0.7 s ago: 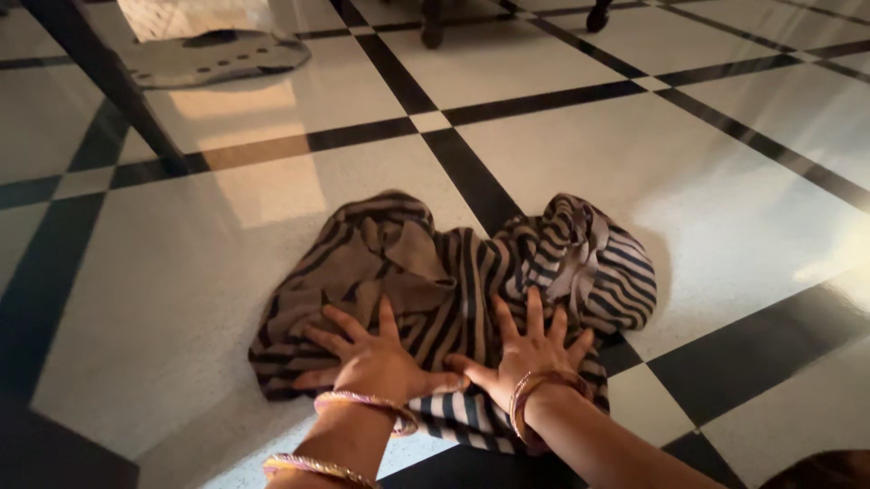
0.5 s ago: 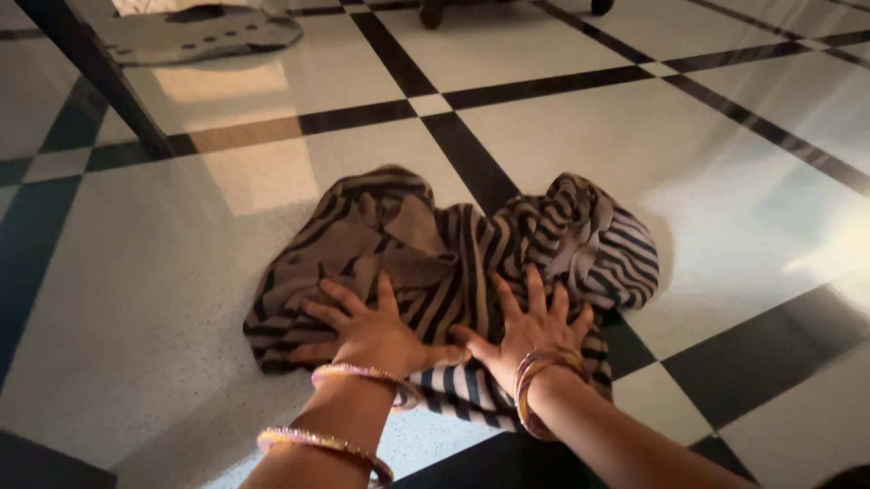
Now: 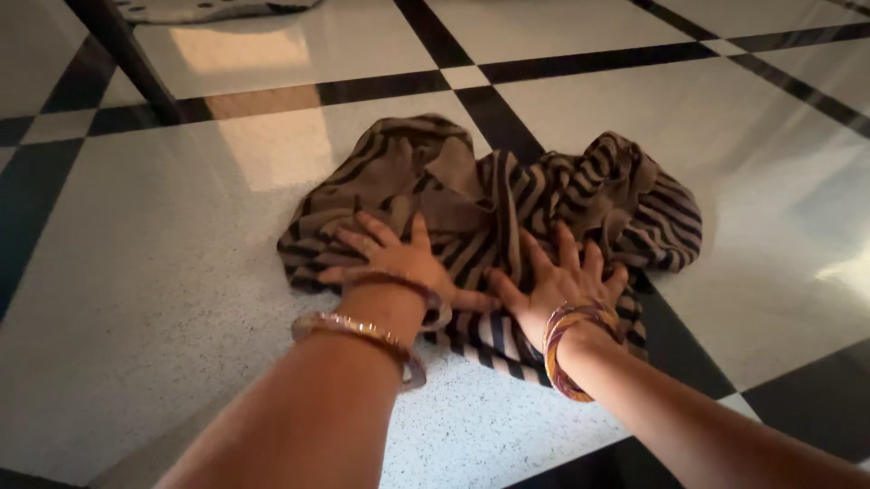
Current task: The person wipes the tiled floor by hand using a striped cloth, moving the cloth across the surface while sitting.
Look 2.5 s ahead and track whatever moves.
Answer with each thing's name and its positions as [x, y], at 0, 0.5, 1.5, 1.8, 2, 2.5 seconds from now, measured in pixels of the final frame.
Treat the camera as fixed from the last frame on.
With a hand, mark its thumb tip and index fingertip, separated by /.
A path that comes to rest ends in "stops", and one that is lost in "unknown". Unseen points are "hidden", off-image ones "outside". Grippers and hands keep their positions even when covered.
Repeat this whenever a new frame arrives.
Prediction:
striped cloth: [492, 247] [474, 239] [447, 228] [445, 228] [450, 227] [451, 232]
left hand: [494, 311]/[410, 217] [466, 321]/[401, 221] [459, 331]/[395, 221] [469, 340]/[391, 229] [471, 341]/[395, 223] [436, 347]/[406, 236]
right hand: [491, 277]/[524, 232] [461, 277]/[501, 229] [447, 309]/[465, 233] [467, 312]/[475, 241] [460, 305]/[471, 248] [451, 306]/[467, 232]

